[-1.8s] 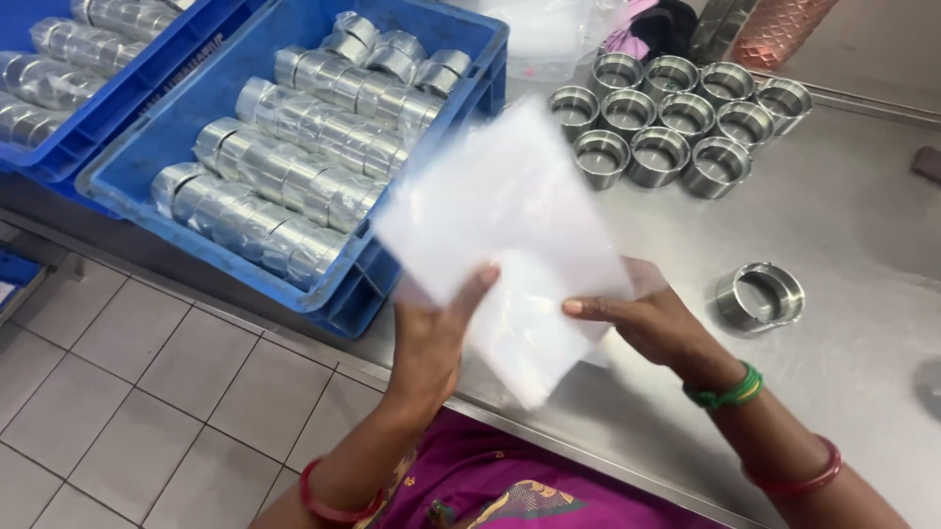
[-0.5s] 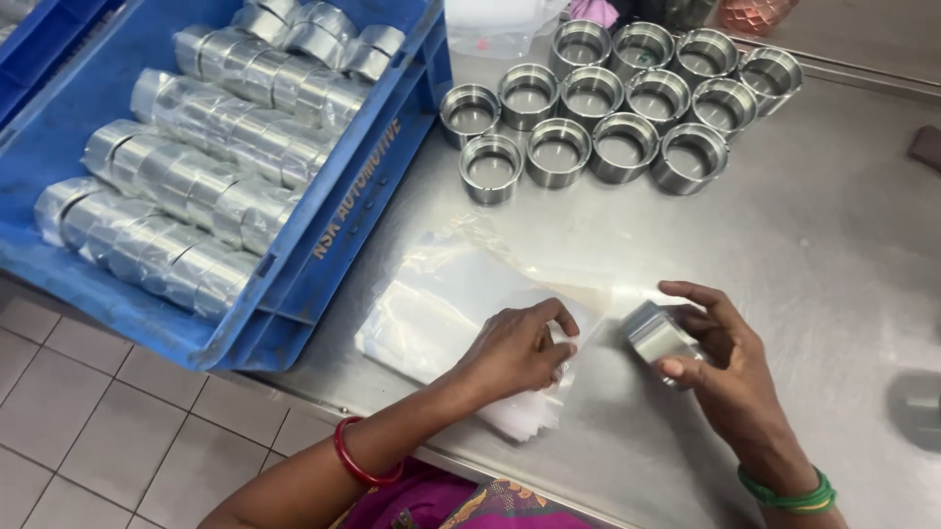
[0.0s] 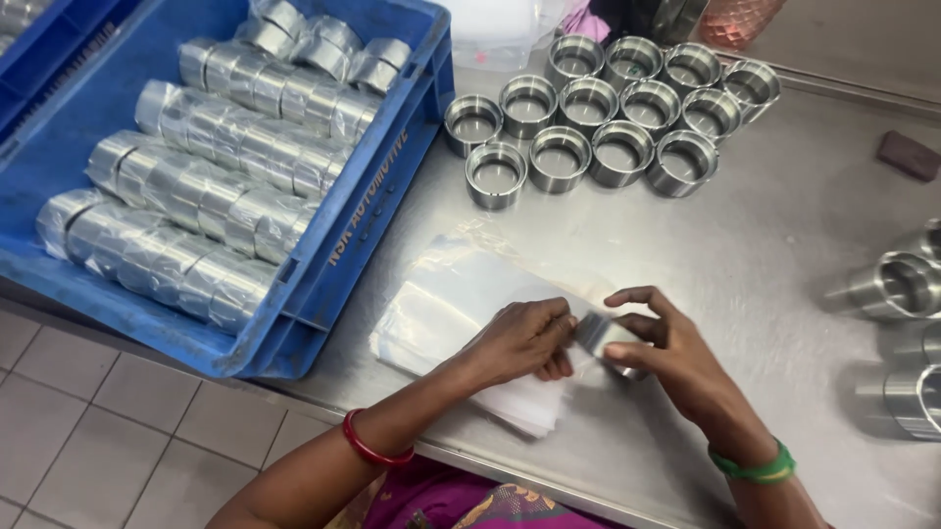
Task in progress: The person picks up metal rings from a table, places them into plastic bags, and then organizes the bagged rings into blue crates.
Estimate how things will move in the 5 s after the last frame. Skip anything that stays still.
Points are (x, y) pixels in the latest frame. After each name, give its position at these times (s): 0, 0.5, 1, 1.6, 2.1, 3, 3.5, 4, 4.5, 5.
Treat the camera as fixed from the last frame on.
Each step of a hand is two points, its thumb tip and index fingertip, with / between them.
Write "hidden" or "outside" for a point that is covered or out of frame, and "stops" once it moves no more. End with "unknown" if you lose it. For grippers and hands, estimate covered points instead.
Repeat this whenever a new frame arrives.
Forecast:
steel ring: (610, 341) (589, 346) (546, 311) (583, 300) (468, 253) stops
steel ring: (622, 153) (622, 153) (622, 153) (622, 153) (622, 153) (642, 330) (606, 338) (614, 314) (686, 299) (589, 200)
clear plastic bag: (566, 331) (574, 355) (569, 331) (583, 309) (468, 253) stops
left hand: (577, 322)/(563, 346) (593, 287)/(570, 310) (532, 312)/(523, 280) (626, 398)/(610, 348) (549, 369)/(556, 364) (574, 335)/(556, 339) (591, 303)/(565, 319) (578, 332)/(582, 288) (661, 345)/(635, 284) (553, 351)/(549, 345)
right hand: (610, 351)/(614, 306) (546, 362)/(576, 281) (587, 346)/(556, 330) (598, 279)/(623, 245) (464, 223)/(469, 202) (635, 345)/(638, 266) (564, 368)/(590, 298) (632, 361)/(624, 350) (637, 309)/(700, 267) (634, 191)/(654, 175)

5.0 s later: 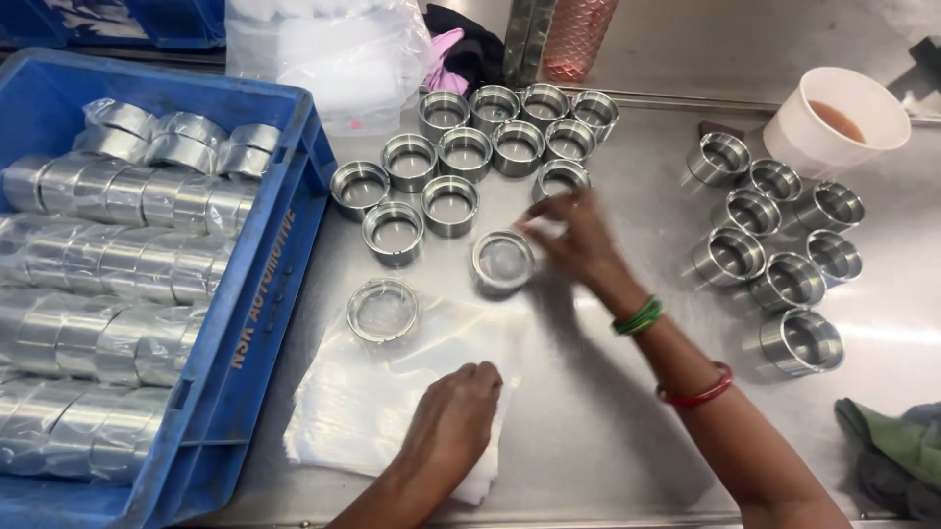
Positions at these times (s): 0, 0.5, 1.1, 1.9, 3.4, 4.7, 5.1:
steel ring: (729, 257) (689, 293) (517, 346) (565, 320) (535, 258) stops
steel ring: (562, 184) (562, 184) (562, 184) (562, 184) (601, 328) (540, 405) (582, 378)
left hand: (495, 393)/(491, 387) (508, 376)/(496, 373) (488, 333)/(472, 343) (556, 328)/(533, 303) (523, 351)/(512, 359) (547, 431)/(544, 346) (588, 420)/(551, 322)
right hand: (531, 226)/(545, 208) (644, 304)/(682, 250) (507, 318)/(522, 302) (581, 346)/(571, 336) (614, 319)/(611, 269) (561, 380)/(556, 350) (584, 347)/(596, 357)

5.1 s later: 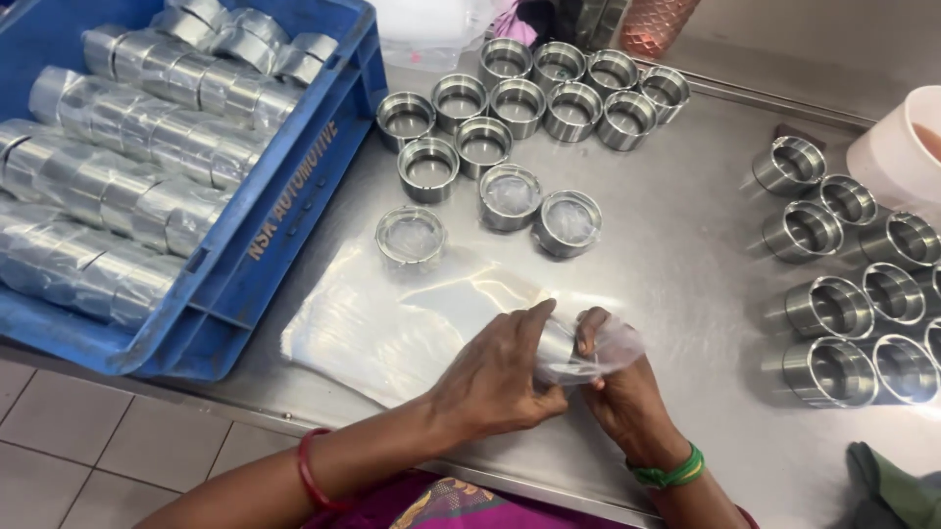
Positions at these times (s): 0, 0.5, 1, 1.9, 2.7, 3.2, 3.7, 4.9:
steel ring: (559, 350) (542, 322) (643, 206) (527, 157) stops
steel ring: (790, 165) (790, 165) (790, 165) (660, 248) (531, 322) (536, 317) (573, 308) (589, 191)
steel ring: (803, 231) (803, 231) (803, 231) (803, 231) (803, 231) (803, 231) (803, 231) (658, 222)
left hand: (562, 402)/(550, 299) (582, 366)/(546, 309) (501, 396)/(513, 326) (494, 323)/(474, 325) (531, 285)/(511, 289) (526, 339)/(514, 303) (580, 341)/(565, 311) (518, 322)/(493, 316)
right hand: (578, 334)/(587, 347) (545, 399)/(572, 345) (694, 217)/(688, 209) (633, 270)/(669, 220) (518, 325)/(528, 302) (568, 342)/(562, 326) (562, 329)/(595, 280) (611, 244)/(676, 184)

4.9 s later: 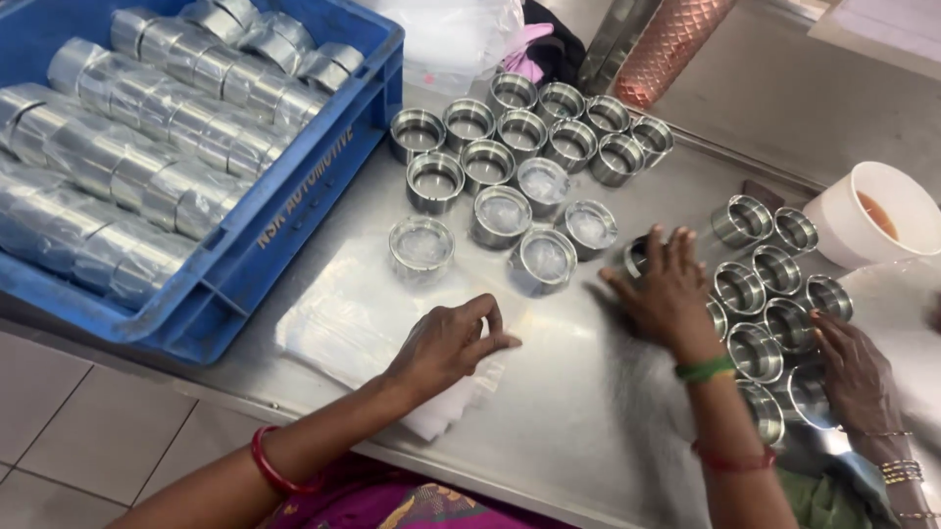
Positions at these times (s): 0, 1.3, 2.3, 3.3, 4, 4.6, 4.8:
steel ring: (647, 259) (524, 340) (532, 213) (509, 201) stops
steel ring: (706, 319) (706, 319) (706, 319) (645, 382) (509, 312) (584, 348) (542, 364)
left hand: (514, 341)/(488, 334) (512, 368)/(514, 319) (492, 389)/(499, 364) (493, 342)/(482, 348) (505, 303)/(490, 302) (579, 347)/(563, 358) (530, 401)/(545, 325)
right hand: (600, 275)/(662, 226) (560, 361)/(556, 331) (533, 197)/(544, 199) (596, 397)/(650, 337) (519, 302)/(527, 299) (548, 368)/(555, 333) (559, 383)/(549, 366)

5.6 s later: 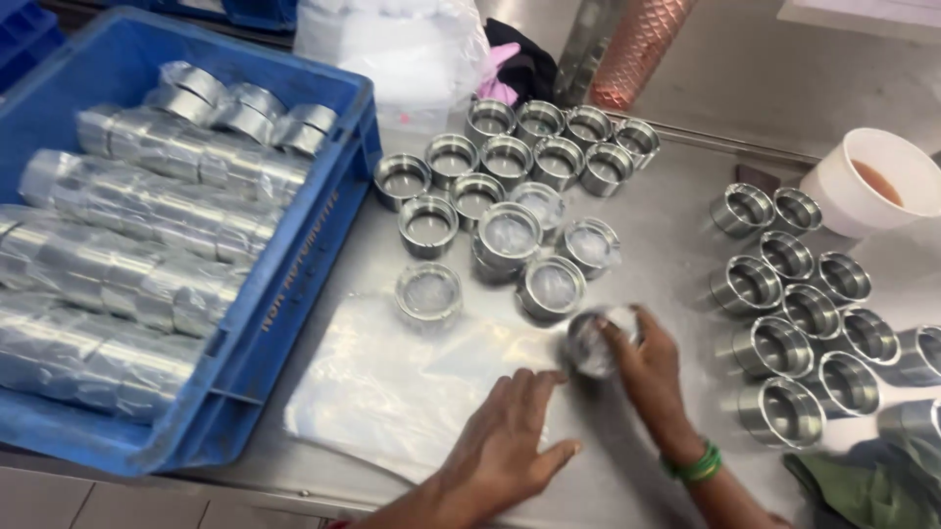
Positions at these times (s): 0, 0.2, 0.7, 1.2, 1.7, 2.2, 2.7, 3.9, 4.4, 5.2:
steel ring: (603, 341) (586, 221) (546, 195) stops
steel ring: (745, 284) (745, 284) (745, 284) (661, 357) (544, 369) (546, 392) (576, 360) (560, 273) stops
steel ring: (782, 411) (782, 411) (782, 411) (782, 411) (782, 411) (782, 411) (782, 411) (782, 411) (647, 404) (574, 388)
left hand: (576, 449)/(556, 371) (525, 441)/(529, 393) (529, 419)/(503, 412) (530, 387)/(516, 391) (524, 362)/(507, 364) (565, 425)/(562, 361) (556, 376)/(544, 345) (492, 404)/(492, 387) (520, 397)/(513, 395) (586, 390)/(573, 391)
right hand: (602, 318)/(608, 310) (589, 205)/(591, 219) (589, 215)/(606, 232) (619, 376)/(651, 315) (549, 354)/(563, 338) (563, 416)/(571, 367) (594, 393)/(582, 365) (703, 338)/(747, 318) (615, 422)/(658, 366) (557, 408)/(580, 362)

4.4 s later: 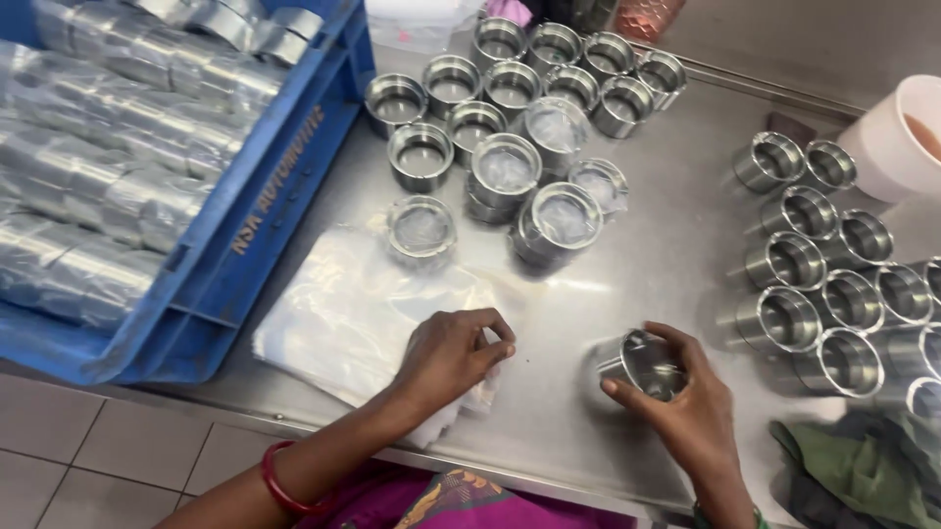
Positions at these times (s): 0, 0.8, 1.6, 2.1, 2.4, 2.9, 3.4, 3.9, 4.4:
steel ring: (644, 366) (560, 346) (579, 347) (659, 211) (615, 177) (608, 171) stops
left hand: (511, 349)/(505, 347) (578, 348)/(563, 348) (601, 381)/(562, 325) (510, 409)/(510, 363) (500, 420)/(500, 374) (488, 359)/(480, 356) (484, 360)/(479, 357) (491, 363)/(487, 358) (492, 374)/(472, 372)
right hand: (608, 380)/(661, 326) (547, 364)/(576, 318) (566, 384)/(598, 330) (665, 183)/(679, 178) (631, 155)/(649, 154) (566, 405)/(595, 362) (657, 466)/(673, 426) outside/(928, 526) (734, 383)/(745, 385)

